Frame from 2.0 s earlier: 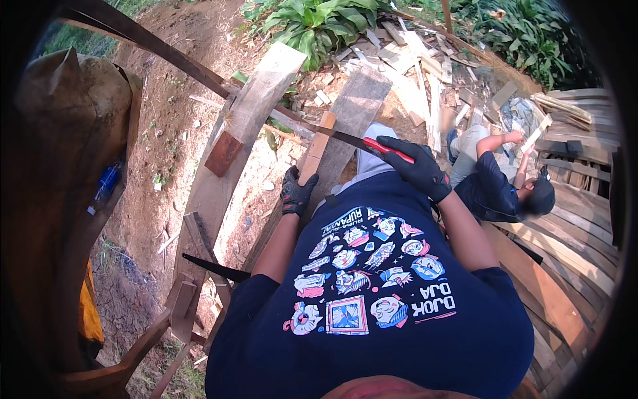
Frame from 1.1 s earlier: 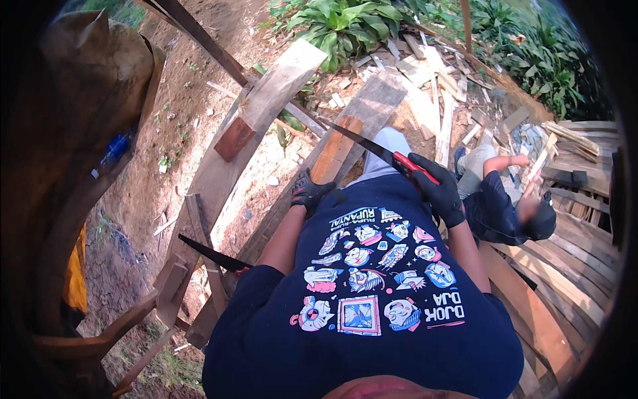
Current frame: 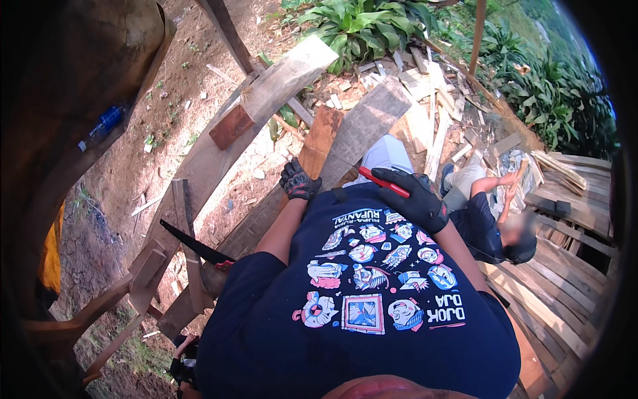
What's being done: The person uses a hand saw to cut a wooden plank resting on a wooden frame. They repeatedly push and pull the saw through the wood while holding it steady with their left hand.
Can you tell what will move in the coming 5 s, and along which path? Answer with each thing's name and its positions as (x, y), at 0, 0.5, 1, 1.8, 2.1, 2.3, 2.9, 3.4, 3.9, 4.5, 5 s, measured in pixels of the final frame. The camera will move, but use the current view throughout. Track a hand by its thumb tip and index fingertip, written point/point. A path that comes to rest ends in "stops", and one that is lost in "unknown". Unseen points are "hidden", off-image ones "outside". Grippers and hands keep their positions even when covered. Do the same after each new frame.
slim hand saw with straight red handle: (357, 168) (358, 166) (364, 166) (325, 153) (304, 147) (289, 142) (311, 146) (337, 157) (304, 145) (301, 141) (290, 130)
left hand: (319, 180)/(294, 159) (320, 182)/(294, 159) (320, 185)/(294, 160) (321, 195)/(296, 160) (323, 198)/(299, 164) (323, 198)/(300, 165) (323, 191)/(302, 158) (325, 192)/(301, 159) (325, 194)/(303, 162) (325, 196)/(309, 160) (325, 195)/(311, 160)
right hand: (382, 196)/(376, 173) (387, 193)/(382, 171) (392, 192)/(386, 171) (345, 168)/(336, 153) (319, 157)/(312, 146) (298, 149)/(294, 142) (331, 159)/(323, 145) (367, 174)/(356, 158) (319, 154)/(312, 144) (312, 150)/(307, 138) (300, 131)/(301, 126)

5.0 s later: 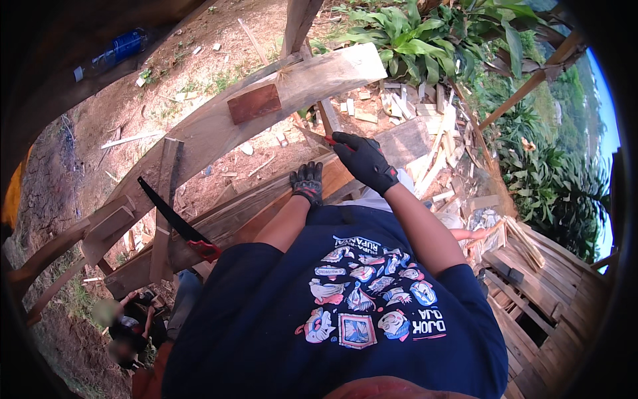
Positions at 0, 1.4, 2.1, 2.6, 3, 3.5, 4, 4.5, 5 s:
slim hand saw with straight red handle: (325, 139) (354, 176) (319, 146) (296, 127) (299, 132) (358, 186) (390, 211) (380, 212) (380, 202)
long orange-brown wooden plank: (312, 184) (311, 184) (305, 189) (292, 187) (290, 185) (295, 180) (299, 183) (300, 177) (303, 178)
left hand: (320, 203)/(317, 163) (323, 200)/(311, 162) (320, 204)/(306, 162) (309, 197)/(298, 159) (305, 187)/(293, 151) (309, 188)/(297, 153) (314, 191)/(303, 162) (314, 191)/(298, 157) (316, 197)/(302, 155)
right hand: (337, 146)/(336, 138) (366, 197)/(363, 180) (318, 157)/(317, 149) (293, 132)/(294, 132) (292, 147)/(294, 143) (346, 207)/(356, 174) (391, 244)/(399, 221) (387, 243)/(388, 218) (388, 230)/(387, 207)

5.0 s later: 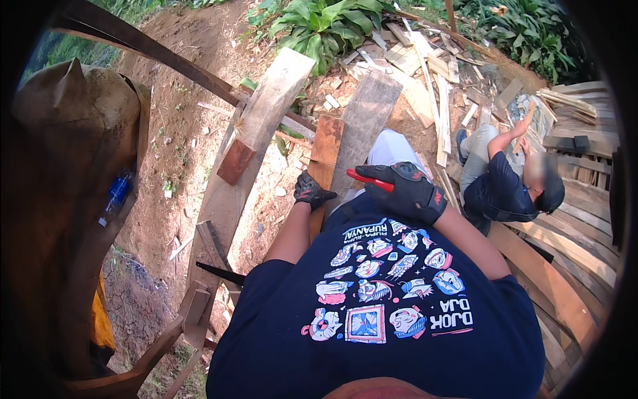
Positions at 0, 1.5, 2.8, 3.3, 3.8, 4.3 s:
slim hand saw with straight red handle: (348, 172) (333, 169) (300, 159) (271, 162) (337, 165) (341, 171)
long orange-brown wooden plank: (316, 189) (318, 195) (319, 198) (317, 211) (320, 192) (321, 189)
left hand: (335, 197)/(304, 172) (336, 204)/(305, 177) (339, 199)/(315, 181) (339, 206)/(324, 187) (340, 200)/(308, 176) (339, 198)/(308, 173)
right hand: (372, 191)/(360, 172) (351, 198)/(340, 173) (314, 179)/(304, 166) (274, 173)/(272, 170) (364, 182)/(350, 162) (370, 190)/(356, 169)

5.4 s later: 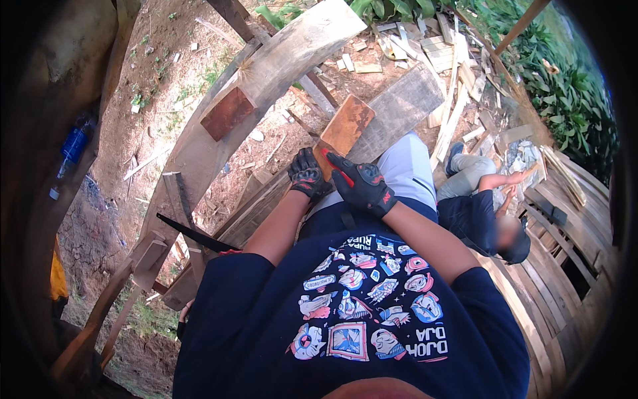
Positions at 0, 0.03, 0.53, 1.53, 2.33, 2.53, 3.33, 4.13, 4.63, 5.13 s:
slim hand saw with straight red handle: (326, 150) (325, 148) (314, 137) (292, 121) (336, 181) (371, 194) (378, 207) (382, 205) (390, 193) (390, 201)
long orange-brown wooden plank: (314, 173) (314, 172) (312, 170) (310, 180) (304, 167) (308, 164) (315, 156) stops
left hand: (335, 179)/(306, 149) (334, 179)/(306, 148) (327, 185)/(308, 147) (329, 181)/(313, 151) (315, 175)/(297, 137) (324, 178)/(301, 140) (330, 166)/(307, 137) (337, 174)/(310, 139) stops
right hand: (336, 176)/(328, 154) (335, 177)/(327, 155) (320, 153)/(318, 138) (287, 136)/(290, 134) (343, 215)/(335, 176) (380, 240)/(380, 197) (402, 239)/(402, 212) (413, 236)/(412, 212) (426, 221)/(426, 199) (423, 232)/(423, 209)

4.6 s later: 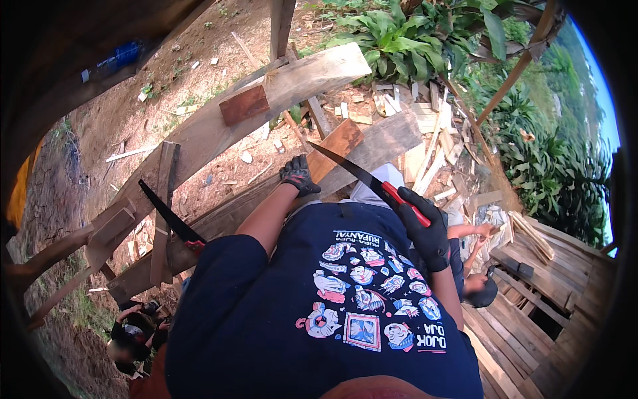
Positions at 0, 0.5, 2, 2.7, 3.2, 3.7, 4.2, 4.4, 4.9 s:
slim hand saw with straight red handle: (374, 183) (374, 189) (344, 163) (330, 165) (330, 162) (329, 161) (340, 161) (325, 153) (309, 146)
long orange-brown wooden plank: (304, 174) (306, 174) (308, 176) (303, 184) (298, 187) (295, 188) (293, 187) (289, 188) (296, 188)
left hand: (319, 190)/(303, 156) (319, 192)/(303, 157) (319, 194)/(304, 157) (317, 197)/(300, 161) (313, 200)/(295, 164) (312, 197)/(293, 166) (309, 201)/(292, 165) (305, 198)/(289, 167) (315, 196)/(297, 167)
right hand: (404, 208)/(404, 192) (401, 217)/(401, 201) (363, 181)/(361, 165) (341, 187)/(337, 168) (337, 193)/(334, 168) (335, 194)/(333, 171) (353, 189)/(350, 169) (328, 182)/(328, 163) (307, 162)/(307, 146)

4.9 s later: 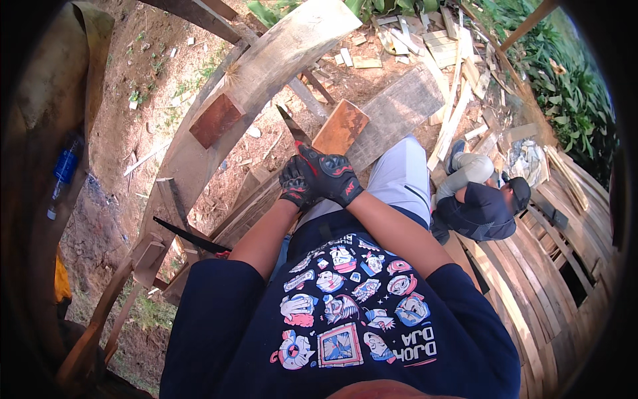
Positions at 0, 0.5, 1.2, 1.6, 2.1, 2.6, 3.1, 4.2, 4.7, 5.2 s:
slim hand saw with straight red handle: (302, 145) (287, 123) (280, 185) (395, 234) (427, 229) (418, 226) (376, 221) (322, 181) (318, 163) (338, 166)
long orange-brown wooden plank: (305, 178) (309, 173) (311, 159) (307, 165) (311, 168) (308, 173) (305, 171) (312, 177) stops
left hand: (327, 183)/(301, 152) (327, 183)/(307, 149) (329, 171)/(308, 141) (318, 165)/(291, 141) (327, 168)/(303, 150) (324, 178)/(308, 159) (320, 170)/(307, 155) (326, 173)/(317, 154) stops
right hand: (304, 166)/(301, 145) (284, 136)/(288, 133) (293, 204)/(289, 175) (427, 270)/(431, 240) (444, 264)/(452, 238) (441, 264)/(451, 233) (403, 253)/(405, 223) (344, 204)/(339, 179) (334, 185)/(332, 160) (363, 196)/(358, 168)

